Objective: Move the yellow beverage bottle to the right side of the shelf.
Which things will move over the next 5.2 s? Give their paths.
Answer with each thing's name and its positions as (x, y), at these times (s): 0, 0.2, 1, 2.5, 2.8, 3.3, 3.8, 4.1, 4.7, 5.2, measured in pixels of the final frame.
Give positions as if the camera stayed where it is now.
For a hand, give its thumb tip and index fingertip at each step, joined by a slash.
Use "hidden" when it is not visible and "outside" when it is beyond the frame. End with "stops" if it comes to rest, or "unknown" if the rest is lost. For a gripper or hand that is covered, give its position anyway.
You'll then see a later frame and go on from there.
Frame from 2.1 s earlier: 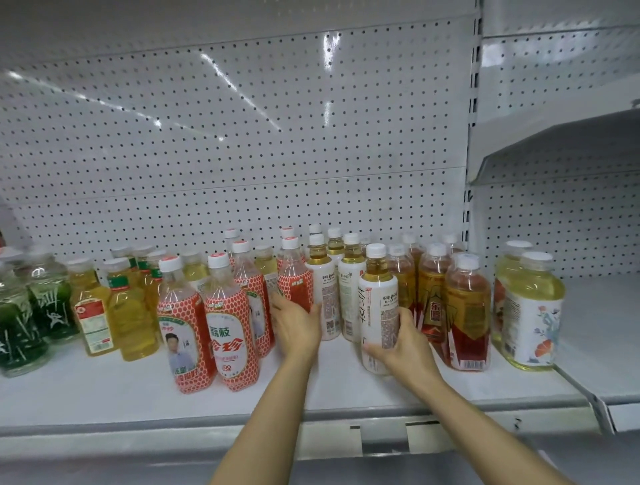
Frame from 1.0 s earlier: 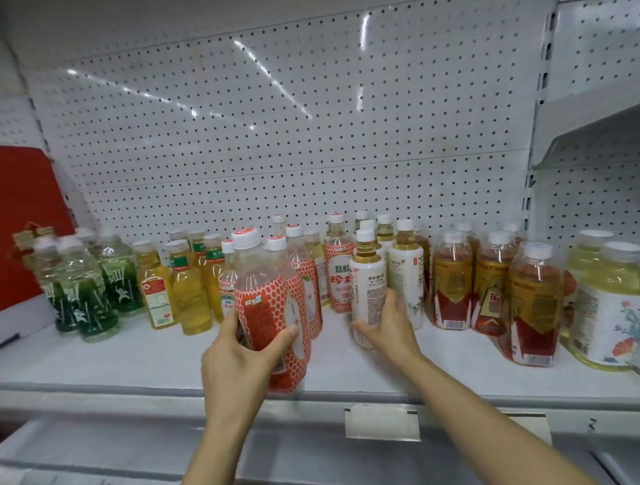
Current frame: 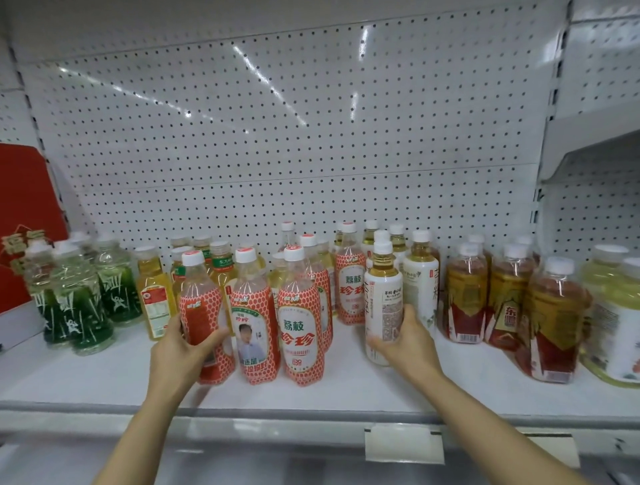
white-label yellow tea bottle: (421, 282) (421, 282) (419, 288) (388, 329) (388, 329) (388, 329) (388, 329) (388, 329) (418, 312) (442, 312)
amber tea bottle with red-gold label: (466, 295) (466, 295) (466, 295) (466, 295) (469, 297) (480, 314) (503, 333) (506, 331) (504, 325) (498, 326)
amber tea bottle with red-gold label: (553, 321) (553, 321) (553, 321) (553, 321) (551, 321) (551, 323) (551, 306) (553, 316) stops
left hand: (231, 329)/(200, 313) (232, 330)/(200, 310) (270, 217)/(242, 167) (496, 246)/(480, 246) (481, 284)/(475, 268) (494, 301)/(492, 281) (520, 312)/(516, 289) (528, 311)/(514, 267) (443, 269)/(423, 252) (468, 274)/(436, 238)
right hand: (363, 337)/(393, 305) (360, 335)/(391, 308) (413, 289)/(431, 257) (512, 259)/(519, 237) (511, 281)/(538, 236) (519, 290)/(554, 247) (518, 308)/(533, 278) (485, 344)/(528, 289) (481, 358)/(533, 295) (476, 309)/(508, 258)

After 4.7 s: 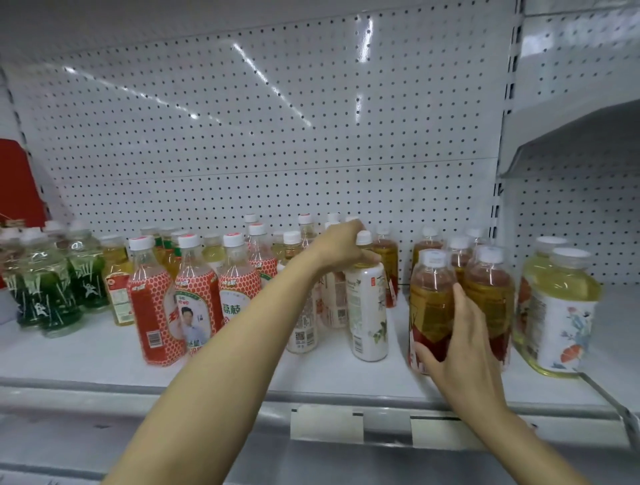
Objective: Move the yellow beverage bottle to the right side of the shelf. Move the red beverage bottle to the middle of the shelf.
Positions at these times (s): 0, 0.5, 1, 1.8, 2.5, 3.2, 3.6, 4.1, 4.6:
red lychee soda bottle: (153, 305) (153, 305) (153, 305) (153, 305) (151, 302) (189, 301) (180, 299) stops
red lychee soda bottle: (197, 298) (197, 298) (197, 298) (197, 298) (191, 302) (215, 307) (209, 303) stops
red lychee soda bottle: (238, 285) (238, 285) (235, 304) (270, 307) (276, 302) stops
white-label yellow tea bottle: (299, 310) (299, 310) (299, 310) (321, 295) stops
white-label yellow tea bottle: (367, 302) (387, 302) (395, 299) (395, 299) (395, 299) (395, 299) (395, 299) (395, 299) hidden
yellow tea bottle with green neck band: hidden hidden hidden (145, 286) (145, 286) (145, 286) (145, 286) (126, 300) (73, 305)
left hand: (378, 257)/(364, 241) (399, 261)/(376, 227) (258, 234)/(251, 223) (291, 244)/(290, 232) (164, 333)/(152, 306) (198, 334)/(193, 300) (150, 288)/(126, 274) (134, 302)/(115, 289) (85, 309)/(54, 297)
right hand: (413, 344)/(460, 283) (406, 296)/(434, 246) (284, 270)/(296, 224) (311, 274)/(330, 225) (167, 313)/(212, 263) (187, 327)/(243, 277) (182, 318)/(197, 271) (136, 319)/(139, 281) (176, 295)/(212, 279)

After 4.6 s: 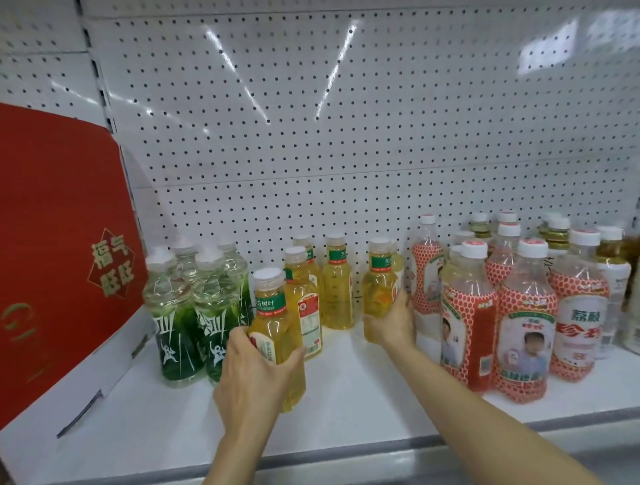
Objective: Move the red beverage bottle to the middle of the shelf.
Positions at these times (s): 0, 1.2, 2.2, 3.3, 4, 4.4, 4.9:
yellow tea bottle with green neck band: (276, 342) (270, 346) (270, 346) (270, 346) (292, 325) (292, 320) (292, 316)
yellow tea bottle with red-white label: (303, 305) (293, 308) (295, 308) (300, 298) (305, 289) stops
yellow tea bottle with green neck band: (381, 293) (343, 296) stops
yellow tea bottle with green neck band: (309, 262) (309, 262) (306, 278) hidden hidden hidden hidden
yellow tea bottle with green neck band: (338, 283) (338, 283) (328, 279) (327, 269) stops
left hand: (305, 345)/(252, 335) (294, 262)/(306, 250) (305, 247)/(295, 241) (311, 260)/(297, 242) (302, 283)/(294, 261) (306, 278)/(294, 260) (456, 249)/(427, 220)
right hand: (363, 315)/(397, 291) (327, 321)/(351, 300) (319, 245)/(331, 238) (323, 305)/(342, 275) (340, 320)/(351, 291) (349, 316)/(359, 286) (407, 355)/(408, 330)

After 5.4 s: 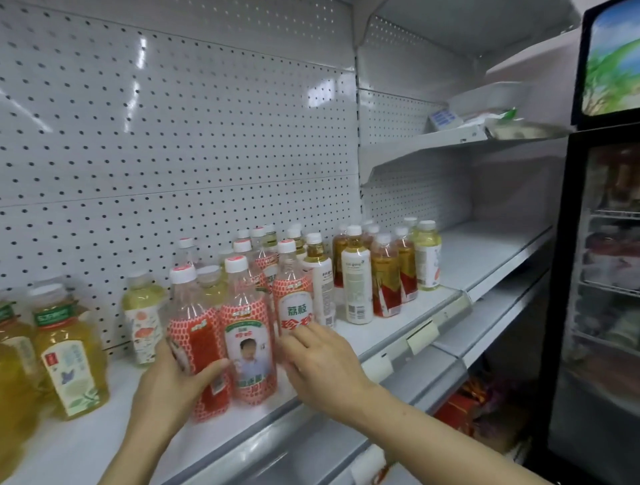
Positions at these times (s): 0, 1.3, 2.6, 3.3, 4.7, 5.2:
red lychee soda bottle: (197, 345) (212, 329) (230, 337) (242, 331) stops
red lychee soda bottle: (247, 333) (247, 333) (274, 310) (244, 309) stops
red lychee soda bottle: (293, 297) (290, 298) (334, 296) stops
pale yellow grapefruit tea bottle: (212, 290) (212, 290) (212, 290) (216, 318) (245, 290) hidden
left hand: (234, 359)/(189, 333) (239, 336)/(203, 315) (258, 347)/(220, 313) (222, 276)/(204, 265) (180, 216)/(186, 216) unknown
right hand: (287, 359)/(286, 349) (280, 309)/(299, 260) (252, 317)/(282, 259) (225, 274)/(222, 252) (209, 293)/(250, 234) unknown

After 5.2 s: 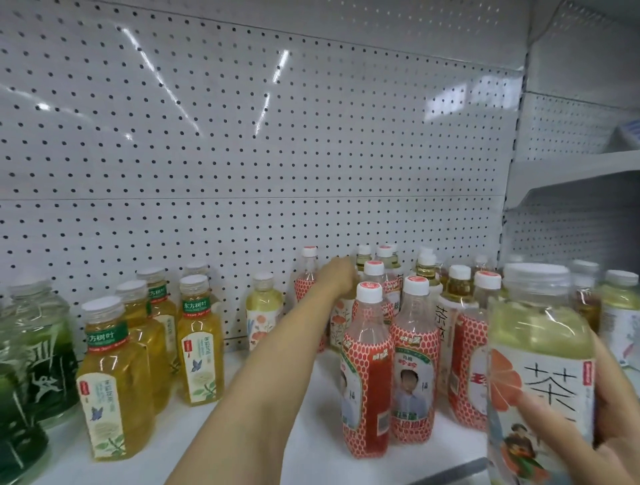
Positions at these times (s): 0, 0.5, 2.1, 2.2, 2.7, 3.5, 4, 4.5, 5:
red lychee soda bottle: (367, 373) (367, 373) (367, 373) (367, 373) (367, 373) (196, 398) (171, 418) (191, 421) (191, 421)
red lychee soda bottle: (414, 363) (414, 363) (414, 363) (414, 363) (414, 363) (433, 371) (388, 398) (313, 421) (285, 419)
red lychee soda bottle: (385, 312) (385, 312) (385, 312) (385, 312) (385, 312) (385, 312) (385, 312) (385, 312) (367, 329)

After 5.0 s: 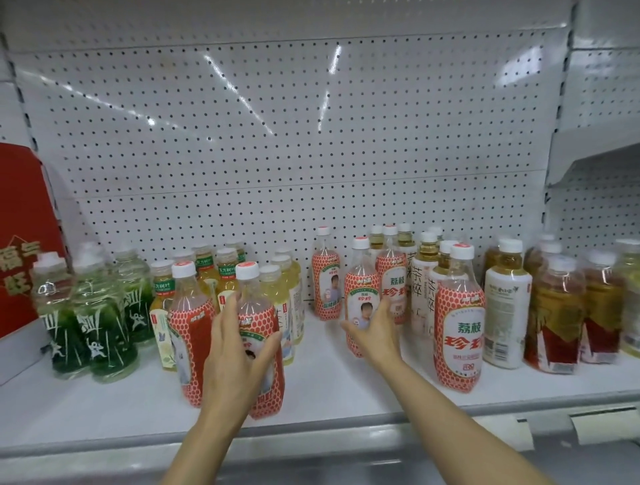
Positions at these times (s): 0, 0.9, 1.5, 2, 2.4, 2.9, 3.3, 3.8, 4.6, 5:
red lychee soda bottle: (258, 340) (255, 339) (255, 339) (255, 339) (255, 339) (255, 339) (288, 331) (328, 290) stops
red lychee soda bottle: (362, 297) (318, 324) (317, 312) (318, 309) (322, 312) (322, 316) (349, 312) (375, 296) (363, 284) (362, 286)
red lychee soda bottle: (392, 275) (392, 275) (389, 264) (357, 267) (355, 268) (357, 260) stops
left hand: (282, 331)/(235, 286) (326, 267)/(342, 239) (313, 263)/(335, 246) (312, 263)/(334, 239) (311, 266)/(335, 241) (270, 324)/(220, 306) (317, 363)/(282, 351) (350, 315)/(324, 308) (324, 331)/(302, 294) (228, 338)/(180, 334)
right hand: (339, 321)/(374, 300) (330, 316)/(345, 293) (371, 280)/(414, 261) (343, 286)/(376, 268) (343, 307)/(372, 289) (316, 320)/(341, 284) (324, 335)/(358, 297) (354, 319)/(383, 289) (365, 318)/(386, 278) (388, 367)/(395, 318)

